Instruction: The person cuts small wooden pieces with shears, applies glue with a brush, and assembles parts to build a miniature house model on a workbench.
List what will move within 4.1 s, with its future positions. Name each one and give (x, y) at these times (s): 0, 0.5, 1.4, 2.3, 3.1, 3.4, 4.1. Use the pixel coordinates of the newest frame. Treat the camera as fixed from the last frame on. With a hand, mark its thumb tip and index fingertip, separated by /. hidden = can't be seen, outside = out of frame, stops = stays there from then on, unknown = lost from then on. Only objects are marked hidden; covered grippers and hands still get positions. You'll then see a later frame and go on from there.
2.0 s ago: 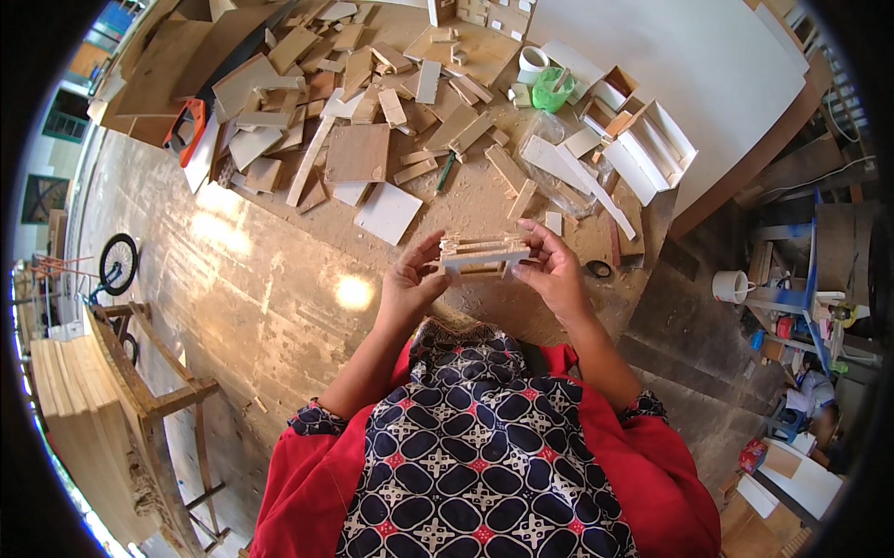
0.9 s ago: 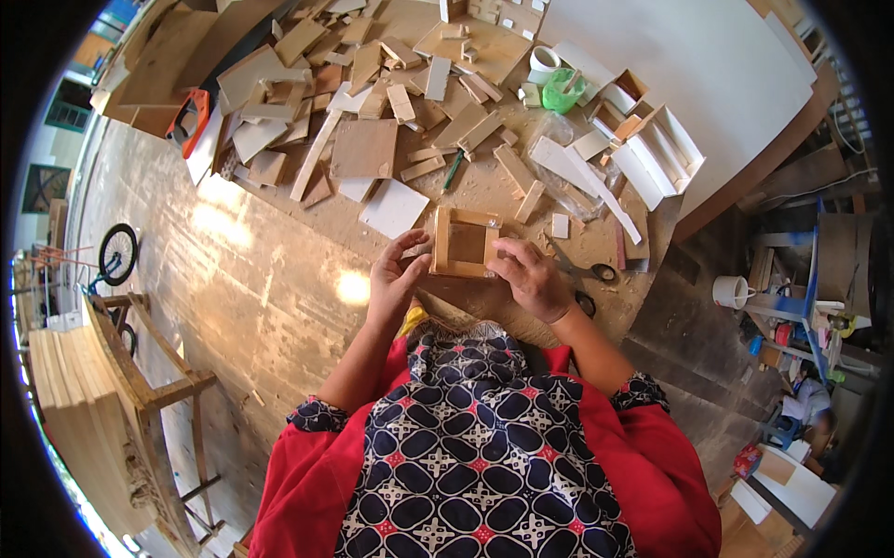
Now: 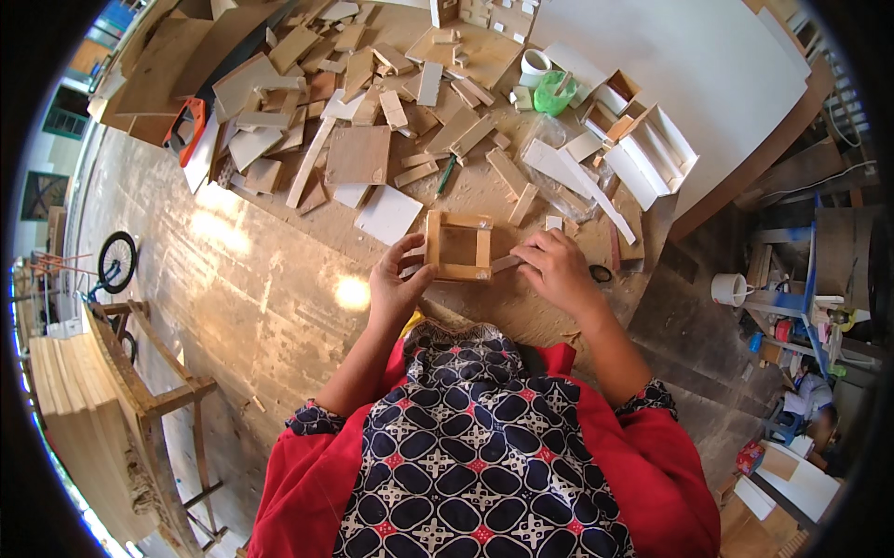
short wooden slat: (507, 262) (507, 260) (497, 275) (454, 259) (480, 276) (480, 280) (446, 247)
wooden glue brush: (563, 84) (563, 84) (563, 84) (567, 85) (524, 212) (512, 224) (508, 270)
left hand: (434, 268)/(420, 238) (429, 267)/(419, 238) (485, 277)/(495, 252) (430, 250)/(459, 237) (457, 259)/(489, 252) (458, 261)/(489, 257) (420, 240)/(447, 224)
right hand: (525, 267)/(523, 256) (520, 265)/(523, 253) (511, 284)/(505, 275) (570, 88)/(568, 73) (561, 210)/(566, 190) (550, 227)/(554, 212) (547, 266)/(548, 253)

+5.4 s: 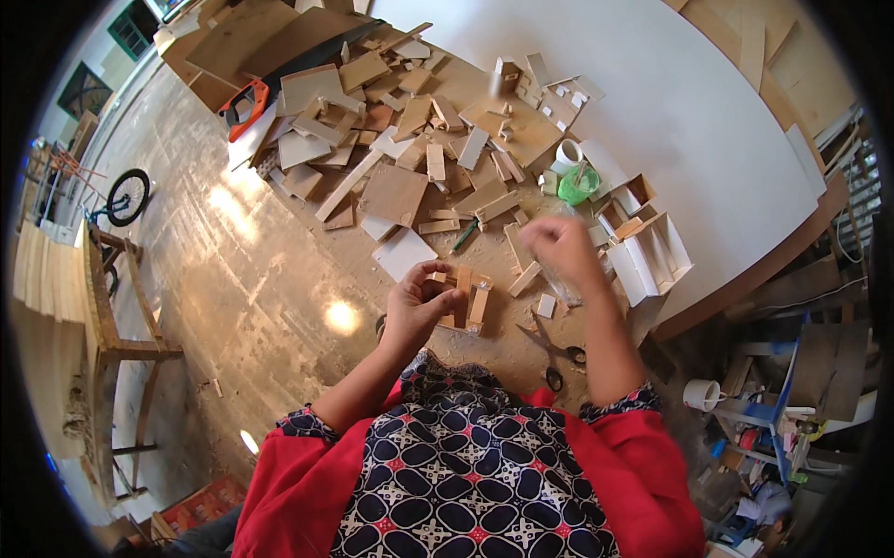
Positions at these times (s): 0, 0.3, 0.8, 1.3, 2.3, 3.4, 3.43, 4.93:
short wooden slat: (462, 296) (481, 297) (480, 304) stops
left hand: (459, 291)/(451, 271) (477, 293)/(467, 270) (458, 330)/(459, 313) (465, 344)/(464, 324) (469, 336)/(465, 324) (431, 304)/(426, 275) (431, 304)/(426, 275) (415, 246)/(403, 204)
right hand: (526, 232)/(528, 234) (487, 292)/(486, 301) (489, 298)/(487, 304) (488, 301)/(488, 307) (488, 300)/(494, 305) (484, 302)/(491, 287) (484, 302)/(491, 287) (548, 321)/(553, 295)

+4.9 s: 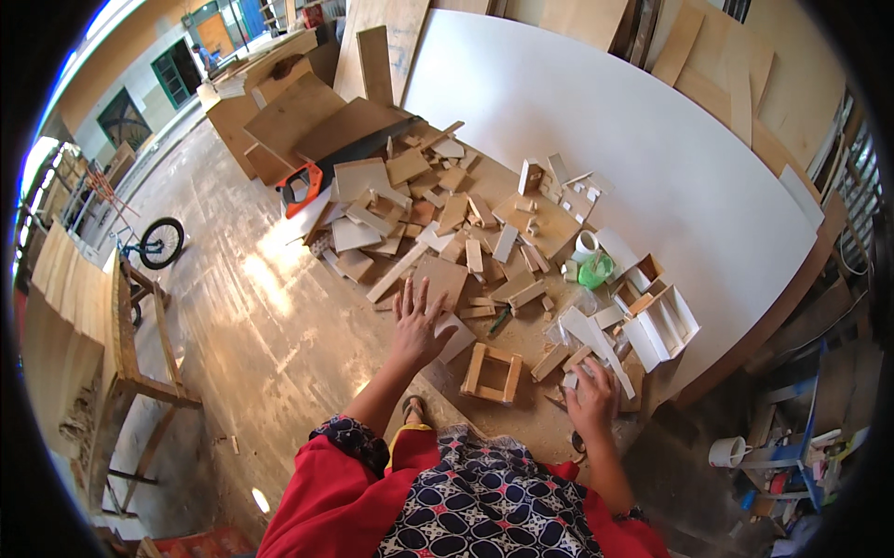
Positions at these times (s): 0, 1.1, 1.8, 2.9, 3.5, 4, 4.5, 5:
long white-faced wooden strip: (395, 273) hidden (415, 286) (481, 390) (488, 345) stops
left hand: (454, 329)/(443, 292) (414, 277)/(414, 261) (414, 269)/(415, 273) (448, 354)/(449, 363) (451, 332)/(452, 337) (452, 331)/(454, 326) (458, 329)/(451, 328) (453, 333)/(444, 338)
right hand: (571, 392)/(576, 368) (462, 362)/(471, 339) (424, 320)/(410, 320) (513, 413)/(512, 414) (531, 361)/(532, 355) (532, 362)/(532, 356) (528, 355)/(533, 352) (529, 355)/(532, 353)

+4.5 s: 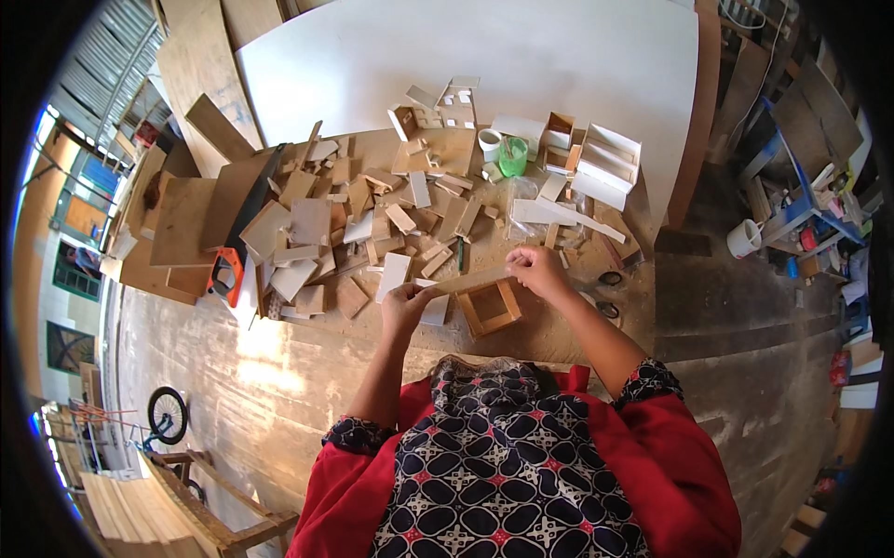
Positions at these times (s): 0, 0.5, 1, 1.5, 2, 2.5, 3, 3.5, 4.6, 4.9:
long white-faced wooden strip: (469, 282) (470, 284) (468, 286) (471, 284) (471, 284) (472, 285) (471, 284) (473, 282) (470, 270) (477, 252)
left hand: (433, 289)/(427, 293) (432, 296)/(428, 305) (432, 295)/(423, 296) (445, 290)/(441, 287) (449, 292)/(443, 293) (451, 292)/(446, 293) (456, 298)/(449, 285) (455, 299)/(451, 287) (442, 289)/(449, 297) (454, 274)/(464, 279)
right hand: (508, 268)/(510, 262) (508, 268)/(510, 265) (507, 267)/(509, 265) (508, 267)/(508, 265) (505, 268)/(507, 264) (506, 269)/(508, 263) (506, 269)/(508, 263) (505, 268)/(508, 263) (598, 311)/(603, 290) (606, 319)/(610, 291)

